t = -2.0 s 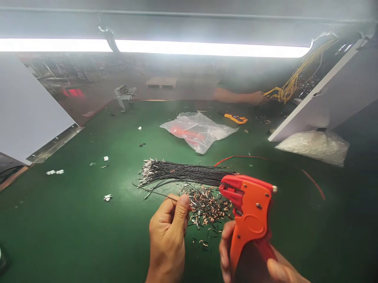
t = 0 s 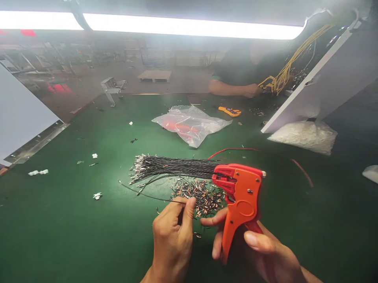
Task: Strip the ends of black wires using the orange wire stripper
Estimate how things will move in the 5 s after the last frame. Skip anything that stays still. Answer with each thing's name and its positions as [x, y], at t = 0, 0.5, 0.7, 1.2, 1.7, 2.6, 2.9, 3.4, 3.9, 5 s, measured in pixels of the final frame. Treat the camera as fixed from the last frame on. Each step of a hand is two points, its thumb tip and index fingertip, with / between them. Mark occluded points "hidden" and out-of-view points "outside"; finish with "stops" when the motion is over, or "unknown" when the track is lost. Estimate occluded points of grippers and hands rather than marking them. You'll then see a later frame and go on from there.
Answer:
orange wire stripper: [243, 202] [240, 197] [240, 197] [242, 202] [251, 206] [235, 210] [239, 211] [250, 197] [250, 191] [257, 193]
single black wire: [159, 199] [172, 201] [173, 200] [174, 196] [160, 190] [188, 197] [187, 201] [178, 210] [176, 207] [169, 215]
left hand: [192, 200]/[195, 215] [198, 207]/[202, 221] [199, 210]/[204, 223] [197, 212]/[201, 229] [187, 201]/[189, 218] [202, 216]/[205, 237] [206, 219]/[210, 237] [205, 214]/[209, 228] [200, 207]/[205, 226] [218, 238]/[217, 225]
right hand: [245, 235]/[217, 222] [245, 228]/[221, 217] [244, 229]/[221, 218] [246, 235]/[222, 225] [250, 239]/[223, 228] [242, 256]/[223, 239] [248, 255]/[222, 239] [253, 239]/[227, 224] [250, 228]/[229, 216] [254, 230]/[229, 213]

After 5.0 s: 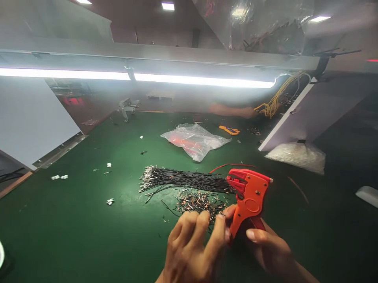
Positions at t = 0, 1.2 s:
left hand: [219, 234]/[219, 225] [194, 212]/[199, 205]
right hand: [249, 231]/[228, 217] [254, 257]/[225, 224]

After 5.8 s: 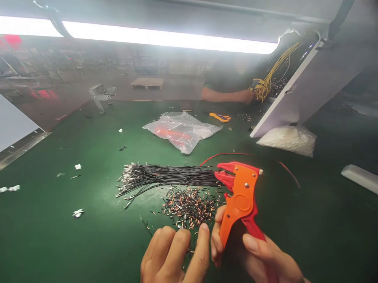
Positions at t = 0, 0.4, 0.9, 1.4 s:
orange wire stripper: [241, 199] [246, 219] [254, 223] [262, 226]
left hand: [196, 234]/[205, 231] [196, 235]/[206, 228] [207, 244]/[208, 253] [225, 263]/[216, 221]
right hand: [247, 240]/[217, 223] [254, 280]/[211, 231] unknown

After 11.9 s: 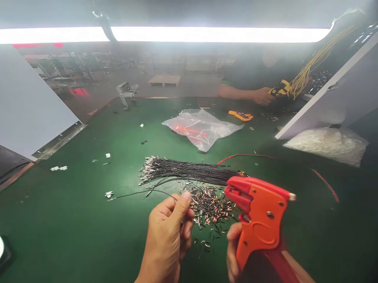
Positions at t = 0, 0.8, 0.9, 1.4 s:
orange wire stripper: [262, 222] [275, 195] [249, 196] [276, 194]
single black wire: [156, 191] [170, 212] [179, 218] [186, 234]
left hand: [191, 189]/[189, 216] [217, 216]/[215, 242] [220, 221]/[221, 245] [226, 232]/[231, 242]
right hand: outside/[228, 241] [254, 224]/[248, 209] [246, 227]/[236, 219] [254, 226]/[244, 220]

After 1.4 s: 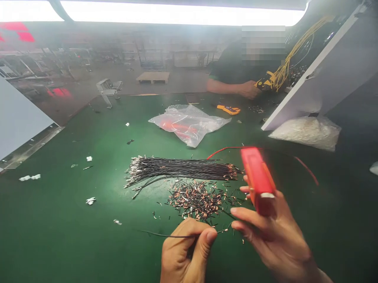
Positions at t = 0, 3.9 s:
single black wire: [169, 237] [192, 206]
left hand: [211, 229]/[217, 239] [237, 275]/[230, 250]
right hand: [240, 219]/[230, 215] [243, 220]/[239, 225]

